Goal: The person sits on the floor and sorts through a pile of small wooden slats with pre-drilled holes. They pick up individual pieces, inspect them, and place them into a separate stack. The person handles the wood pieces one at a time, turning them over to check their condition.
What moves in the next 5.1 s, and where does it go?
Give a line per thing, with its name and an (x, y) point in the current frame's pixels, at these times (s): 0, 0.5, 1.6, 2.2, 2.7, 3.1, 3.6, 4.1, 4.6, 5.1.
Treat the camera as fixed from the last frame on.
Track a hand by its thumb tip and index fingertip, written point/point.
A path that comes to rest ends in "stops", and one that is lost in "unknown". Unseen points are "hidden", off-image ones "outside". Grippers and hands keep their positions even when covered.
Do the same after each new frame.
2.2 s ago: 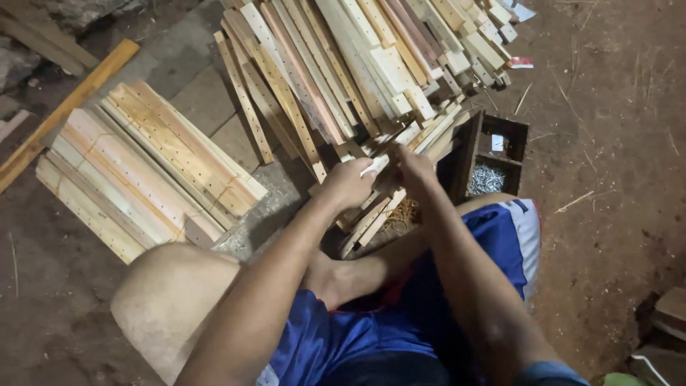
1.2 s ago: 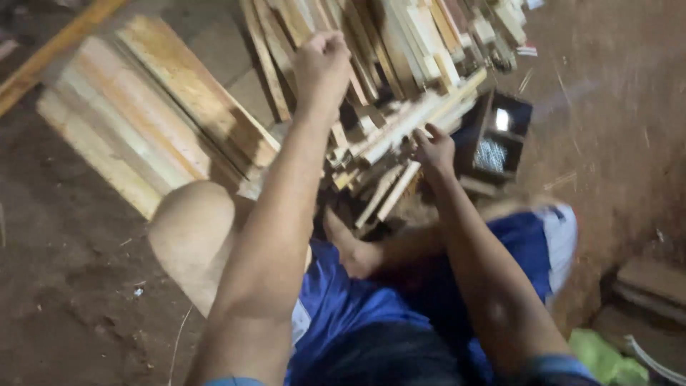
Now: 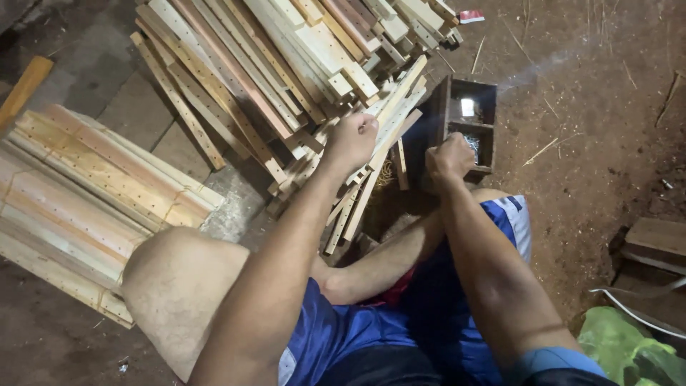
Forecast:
dark wooden nail box: (466, 125) (493, 136) (430, 147) stops
bundle of drilled wooden slats: hidden hidden (200, 54) (198, 131) (130, 158) (132, 150) (129, 150) (143, 151) (150, 159) (150, 156)
left hand: (376, 124)/(376, 122) (376, 125)/(375, 120) (154, 136)/(166, 127) (137, 134)/(153, 132) (107, 143)/(130, 148) (108, 136)/(130, 140) (104, 134)/(128, 138) (119, 129)/(131, 145) (123, 131)/(157, 148) (143, 129)/(158, 148)
right hand: (444, 151)/(446, 148) (461, 144)/(476, 137) (261, 102)/(267, 98) (284, 171)/(293, 167) (241, 183)/(255, 180) (257, 167)/(274, 147) (235, 160)/(250, 152) (249, 167)/(253, 156) (220, 187)/(221, 196) (211, 233)/(211, 211)

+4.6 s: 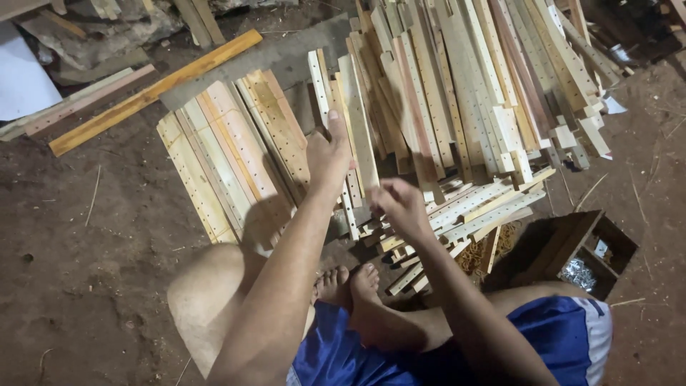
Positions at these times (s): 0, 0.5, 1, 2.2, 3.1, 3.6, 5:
bundle of drilled wooden slats: (334, 143) (344, 142) (369, 143) (310, 122) (324, 128) (308, 123) (401, 166)
left hand: (339, 114)/(337, 135) (355, 120)/(342, 136) (378, 128)/(378, 147) (305, 93)/(312, 111) (344, 110)/(327, 118) (319, 101)/(309, 111) (420, 145)/(401, 148)
right hand: (375, 191)/(369, 199) (362, 229)/(359, 209) (365, 234)/(361, 221) (352, 185)/(365, 189) (347, 203)/(346, 186) (349, 183)/(352, 182) (397, 280)/(425, 212)

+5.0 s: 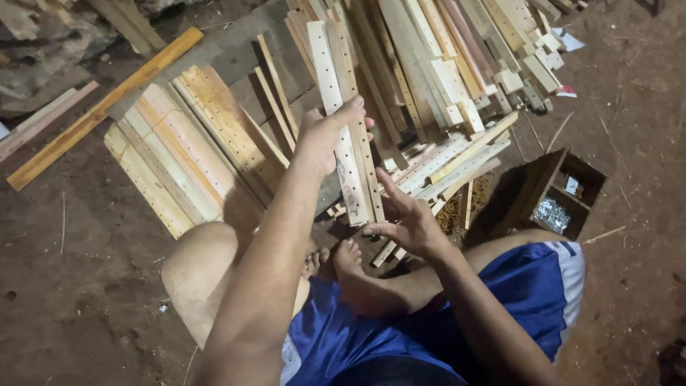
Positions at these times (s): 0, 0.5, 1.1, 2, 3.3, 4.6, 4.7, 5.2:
bundle of drilled wooden slats: (346, 123) (387, 140) (410, 163) (402, 168) (400, 180) (369, 168) (373, 174) (390, 167)
orange rubber band: hidden hidden hidden (470, 172) (478, 169) (374, 113) (371, 118) (364, 119)
left hand: (361, 100)/(349, 109) (409, 126)/(390, 123) (436, 148)/(420, 146) (436, 153)/(412, 158) (430, 151)/(426, 152) (369, 89)/(365, 101) (374, 97)/(371, 109) (396, 114)/(344, 95)
right hand: (360, 233)/(374, 163) (372, 214)/(373, 199) (450, 198)/(456, 197) (474, 175)/(476, 177) (497, 155)/(497, 180) (371, 245)/(382, 250) (371, 246)/(381, 249) (400, 244)/(404, 246)

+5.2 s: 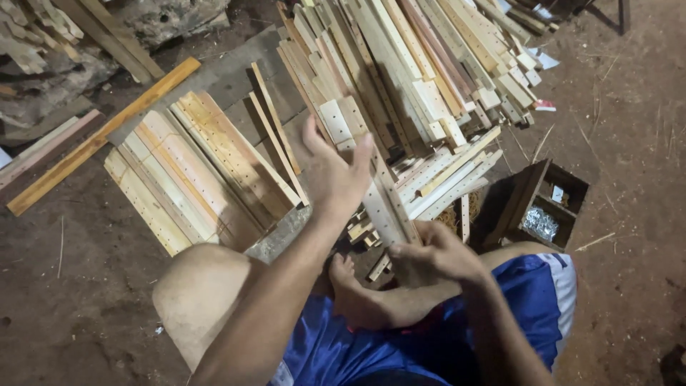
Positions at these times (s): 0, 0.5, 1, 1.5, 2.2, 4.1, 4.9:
bundle of drilled wooden slats: (373, 184) (423, 220) (406, 181) (403, 182) (408, 200) (399, 185) (334, 180)
orange rubber band: (345, 140) (353, 197) (362, 259) (357, 256) (363, 267) hidden (385, 236)
orange rubber band: hidden hidden hidden hidden (440, 166) hidden (316, 122)
left hand: (374, 134)/(326, 119) (428, 233)/(419, 223) (411, 140)/(393, 152) (413, 157)/(402, 155) (427, 171)/(416, 191) (406, 180)/(409, 180) (293, 92)/(277, 75)
right hand: (387, 259)/(392, 260) (498, 190)/(501, 216) (439, 209)/(448, 210) (455, 214)/(464, 217) (447, 164)/(443, 170) (380, 190)/(402, 195) (452, 225)/(402, 206)

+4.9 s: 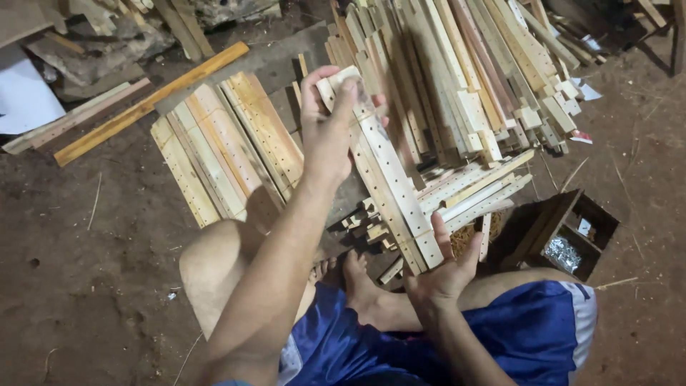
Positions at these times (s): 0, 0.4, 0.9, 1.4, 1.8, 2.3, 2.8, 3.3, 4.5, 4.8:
bundle of drilled wooden slats: (384, 172) (355, 165) (312, 93) (264, 57) (255, 40) (276, 41) (289, 94) stops
pair of thin tan slats: (301, 84) (301, 84) (301, 84) (301, 84) (330, 102) (326, 86) (326, 86) (336, 109) (328, 109) (324, 117)
orange rubber band: (414, 238) (395, 230) (342, 84) (263, 67) (279, 69) hidden hidden hidden hidden hidden
left hand: (350, 85)/(337, 67) (328, 81)/(324, 78) (342, 121)/(322, 122) (303, 114)/(277, 117) (314, 114)/(292, 116) (299, 101)/(282, 93) (284, 99)/(277, 90) (298, 98)/(291, 89) (325, 100)/(313, 96) (344, 118)/(328, 114)
right hand: (482, 239)/(431, 214) (418, 214)/(405, 208) (345, 188)/(365, 157) (328, 160)/(338, 151) (345, 156)/(356, 158) (327, 147)/(337, 137) (313, 166)/(329, 147) (354, 165)/(368, 164) (349, 157)/(360, 164) (350, 182)/(355, 181)

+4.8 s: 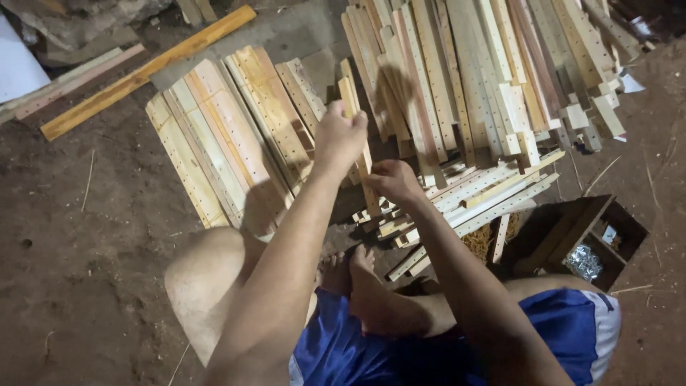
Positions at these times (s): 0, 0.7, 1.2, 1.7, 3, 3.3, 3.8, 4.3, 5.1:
pair of thin tan slats: (359, 137) (438, 96) (535, 30) hidden hidden hidden hidden hidden hidden
pale drilled wooden slat: hidden hidden hidden hidden hidden (446, 61) (432, 83) (349, 114) (382, 116)
pinkish wooden slat: hidden hidden hidden hidden hidden (409, 61) (409, 61) (414, 84) (441, 40)
left hand: (366, 113)/(347, 105) (416, 121)/(411, 128) (459, 113)/(450, 101) (373, 97)/(374, 92) (423, 105)/(420, 94) (405, 104)/(403, 98) (404, 100)/(403, 101) (337, 88)/(354, 102) (377, 92)/(388, 105)
right hand: (366, 179)/(370, 177) (405, 167)/(400, 157) (524, 89)/(535, 97) (432, 137)/(438, 147) (520, 92)/(526, 92) (438, 125)/(451, 124) (451, 146)/(447, 150) (421, 160)/(425, 163) (458, 108)/(465, 114)

